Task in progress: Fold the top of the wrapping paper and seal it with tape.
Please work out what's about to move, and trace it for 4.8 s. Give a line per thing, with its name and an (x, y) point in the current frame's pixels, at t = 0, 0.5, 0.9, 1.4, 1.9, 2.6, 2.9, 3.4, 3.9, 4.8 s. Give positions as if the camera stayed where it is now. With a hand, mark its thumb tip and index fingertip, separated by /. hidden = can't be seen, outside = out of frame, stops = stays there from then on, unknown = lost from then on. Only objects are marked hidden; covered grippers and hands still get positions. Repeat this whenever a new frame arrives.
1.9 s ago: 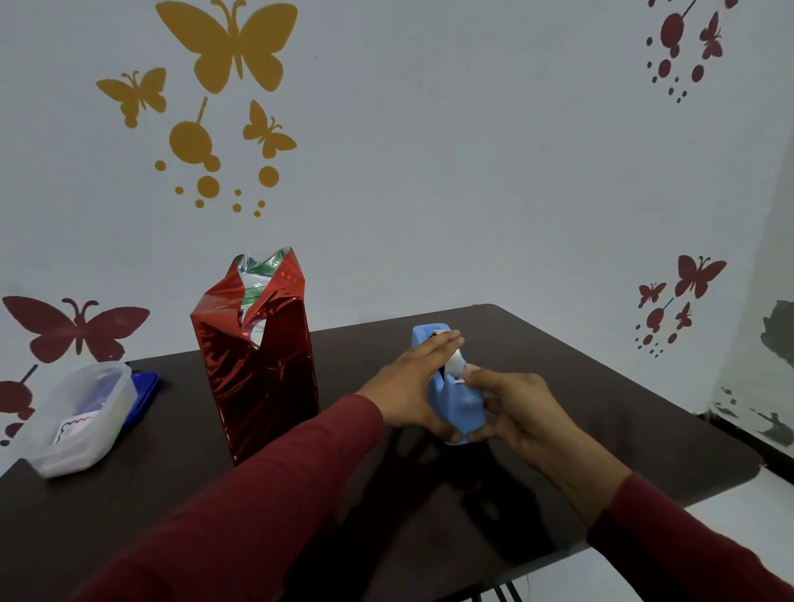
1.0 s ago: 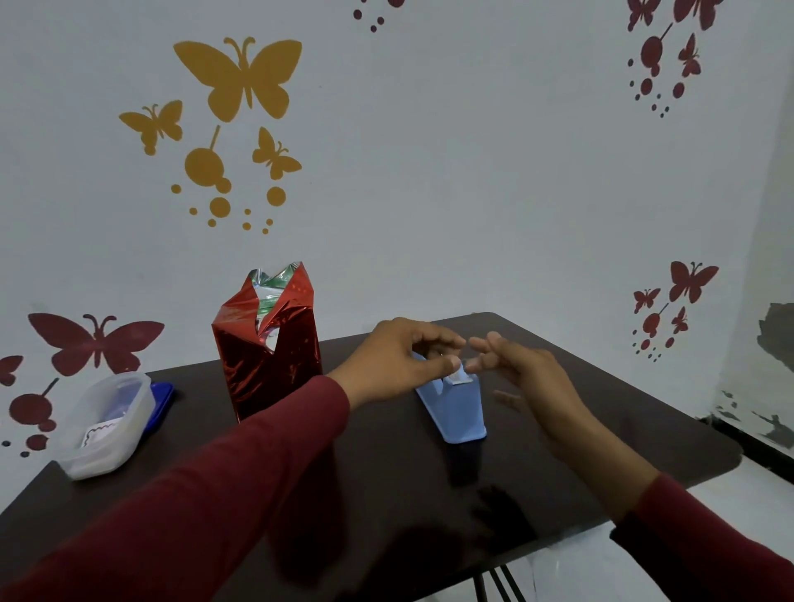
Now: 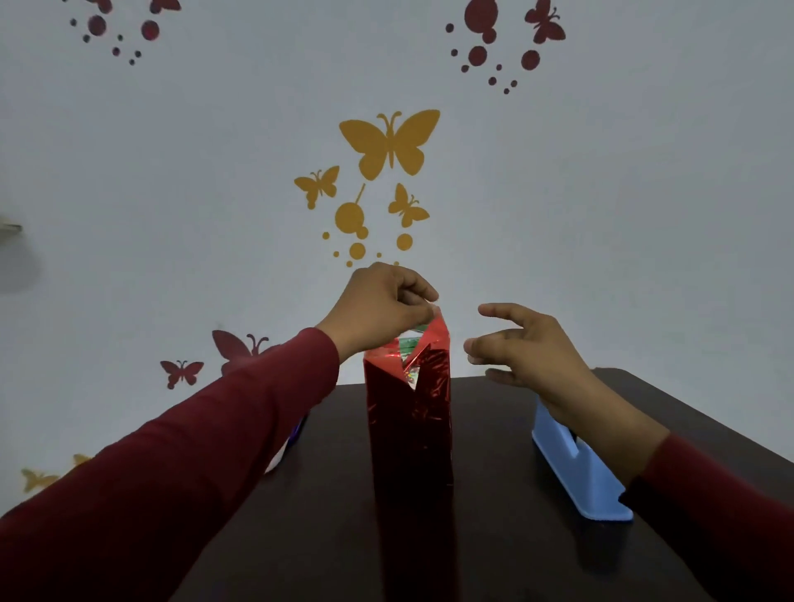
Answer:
piece of clear tape: (466, 353) (450, 337) (445, 337) (439, 338) (423, 346) (424, 330) (422, 337) (413, 341) stops
left hand: (430, 310)/(433, 300) (440, 349)/(420, 326) (440, 345)/(427, 324) (429, 287)/(433, 275) (422, 347)/(421, 334) (428, 355)/(429, 339) stops
right hand: (468, 345)/(474, 311) (453, 330)/(497, 300) (439, 337)/(484, 307) (432, 339)/(475, 306) (423, 342)/(471, 303) (428, 325)/(445, 308) (423, 334)/(445, 313) (415, 343)/(435, 309) (410, 341)/(437, 318) (418, 338)/(434, 321)

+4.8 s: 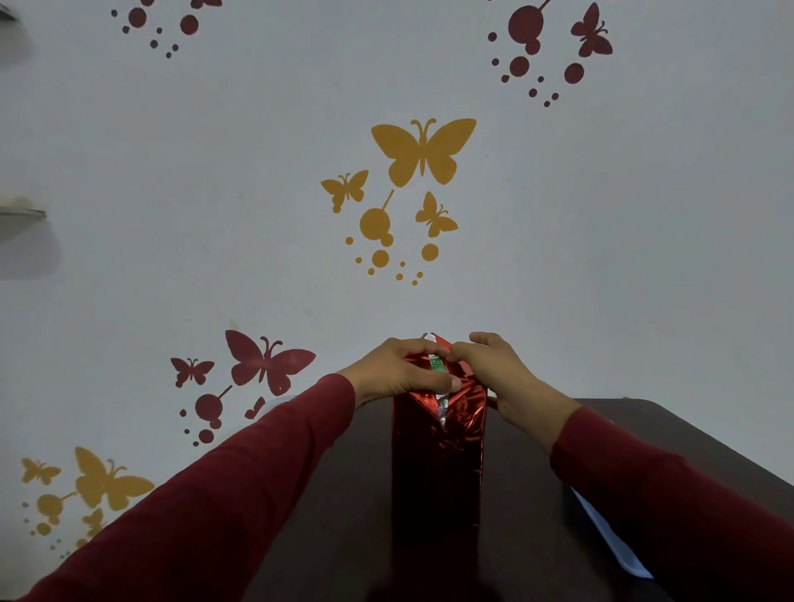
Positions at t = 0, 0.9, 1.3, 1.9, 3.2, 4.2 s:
box wrapped in red foil paper: (438, 441) (496, 441) (496, 441) (496, 441) (496, 441) (445, 443)
piece of clear tape: hidden hidden hidden (653, 497) (621, 419) (467, 358)
left hand: (459, 381)/(457, 356) (665, 514)/(648, 445) (677, 545)/(622, 431) (679, 571)/(615, 434) (612, 418)/(608, 397) (456, 366)/(448, 361)
right hand: (449, 357)/(464, 339) (665, 472)/(670, 496) (622, 468)/(624, 490) (645, 498)/(642, 489) (651, 428)/(616, 404) (466, 357)/(505, 318)

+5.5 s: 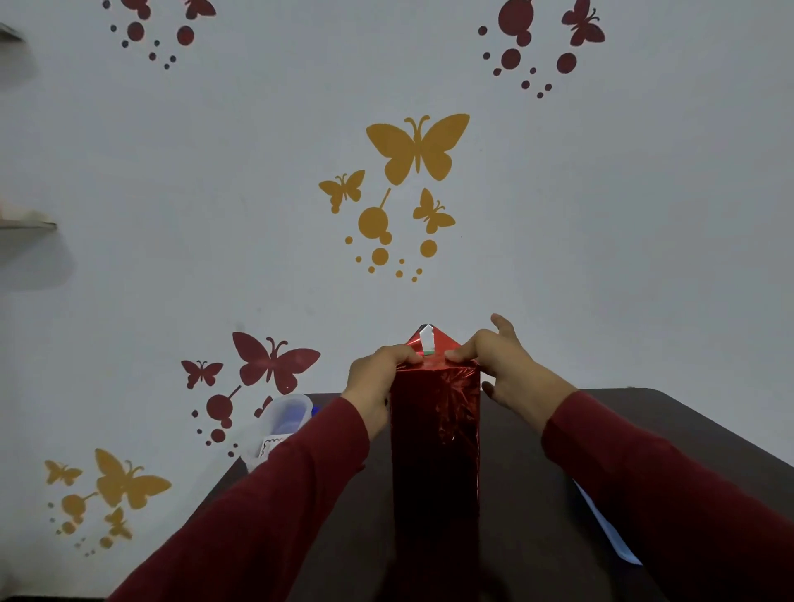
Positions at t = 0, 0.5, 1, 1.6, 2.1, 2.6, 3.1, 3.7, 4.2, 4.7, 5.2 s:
box wrapped in red foil paper: (435, 432) (435, 431) (435, 427) (434, 424) (435, 423) (435, 424) (434, 424) (434, 425) (434, 426) (434, 427) (452, 426)
piece of clear tape: (444, 359) (437, 358) (431, 334) (430, 344) (427, 353) (424, 356) (428, 356) (435, 356) hidden hidden hidden
left hand: (421, 366)/(417, 365) (415, 359)/(413, 360) (415, 360)/(416, 361) (416, 360)/(417, 359) (417, 360)/(418, 360) (423, 350)/(415, 356) (417, 353)/(411, 360) (413, 351)/(409, 359) (412, 350)/(404, 356) (408, 348)/(401, 357) (532, 391)/(535, 370)
right hand: (450, 360)/(487, 316) (440, 360)/(484, 311) (433, 332)/(431, 281) (431, 343)/(413, 293) (428, 351)/(416, 302) (426, 355)/(414, 306) (432, 359)/(443, 306) (440, 353)/(451, 311) (458, 339)/(461, 328) (494, 366)/(479, 346) (590, 406)/(590, 421)

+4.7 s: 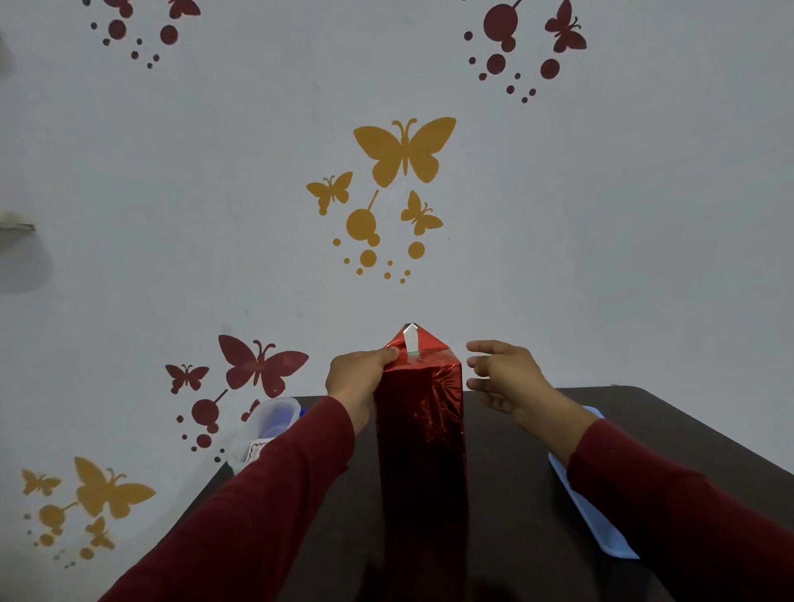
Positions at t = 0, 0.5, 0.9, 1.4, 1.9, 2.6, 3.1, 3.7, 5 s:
box wrapped in red foil paper: (422, 427) (439, 426) (439, 426) (439, 426) (439, 426) (439, 426) (439, 426) (439, 426) (425, 427)
piece of clear tape: hidden hidden hidden hidden (629, 483) (669, 506) (632, 449) (508, 379) (442, 357)
left hand: (396, 350)/(389, 359) (517, 390)/(520, 369) (640, 506)/(602, 415) (631, 496)/(595, 419) (640, 525)/(593, 420) (628, 464)/(630, 442) (620, 445)/(621, 427) (458, 340)/(451, 330) (416, 357)/(412, 359)
right hand: (481, 366)/(466, 346) (573, 404)/(573, 418) (618, 455)/(628, 475) (616, 455)/(615, 466) (627, 489)/(619, 484) (693, 466)/(659, 482) (664, 427)/(633, 426) (503, 365)/(511, 329) (446, 357)/(454, 321)

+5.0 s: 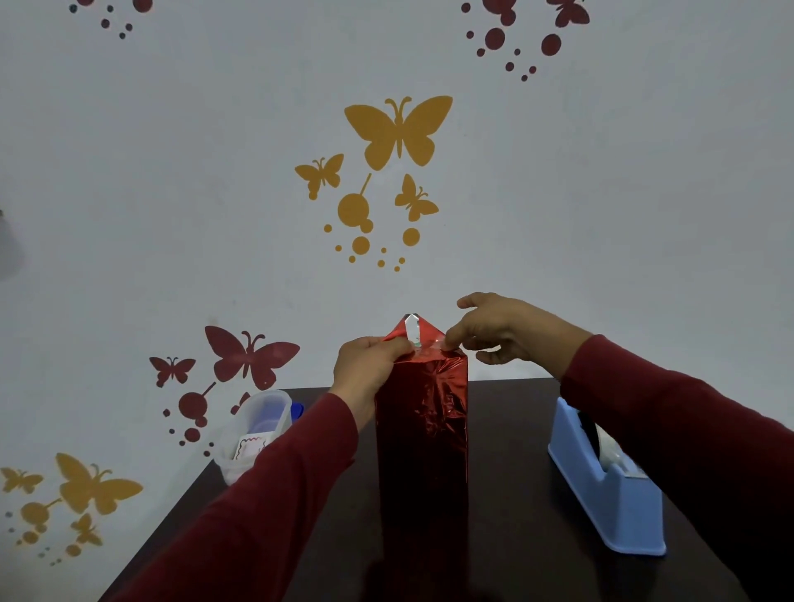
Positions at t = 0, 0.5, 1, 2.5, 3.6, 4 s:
box wrapped in red foil paper: (423, 422) (422, 420) (423, 421) (461, 424) stops
piece of clear tape: hidden hidden hidden hidden (655, 536) (678, 501)
left hand: (413, 348)/(409, 351) (412, 348)/(406, 346) (412, 348)/(405, 346) (649, 499)/(603, 408) (620, 530)/(588, 412) (685, 511)/(678, 480)
right hand: (445, 348)/(452, 311) (438, 351)/(437, 350) (439, 350)/(433, 332) (615, 459)/(632, 475) (635, 507)/(648, 532) (730, 484)/(670, 498)

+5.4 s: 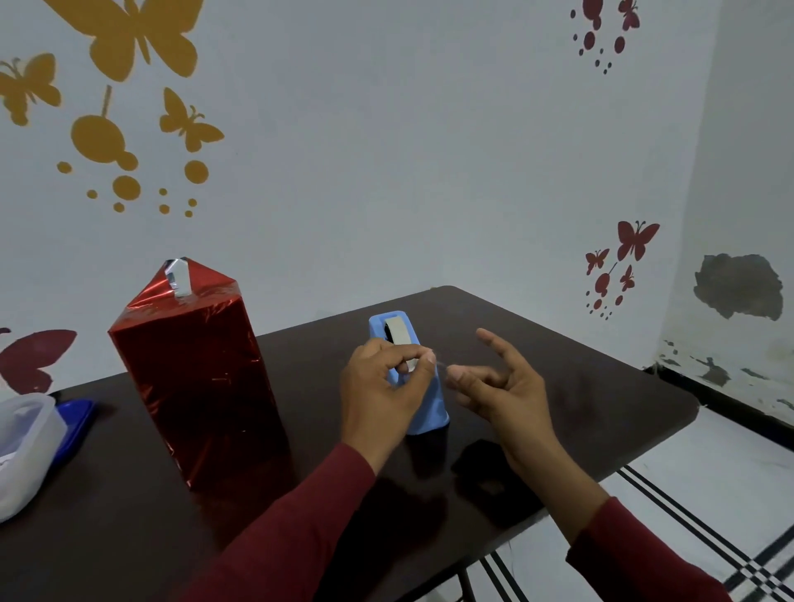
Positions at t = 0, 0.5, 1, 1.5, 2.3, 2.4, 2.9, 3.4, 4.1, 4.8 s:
box wrapped in red foil paper: (198, 372) (198, 372) (156, 380) (164, 384) (194, 380) (197, 380) (195, 379) (163, 401) (144, 400) (143, 378)
piece of clear tape: (440, 370) (329, 285) (166, 287) (154, 300) (163, 312) (166, 312) (170, 307) hidden hidden hidden
left hand: (429, 356)/(432, 351) (182, 315)/(156, 291) (127, 312)/(136, 305) (111, 317)/(143, 310) (130, 309)/(150, 314) (132, 311)/(148, 315) (126, 306)/(152, 319) (95, 292)/(111, 321) (135, 272)/(137, 261) (379, 345)/(372, 317)
right hand: (452, 370)/(477, 330) (324, 275)/(323, 222) (143, 273)/(122, 241) (142, 290)/(124, 267) (151, 313)/(132, 259) (153, 314)/(135, 255) (164, 300)/(165, 264) (70, 335)/(136, 319) (181, 332)/(157, 302) (406, 317)/(404, 328)

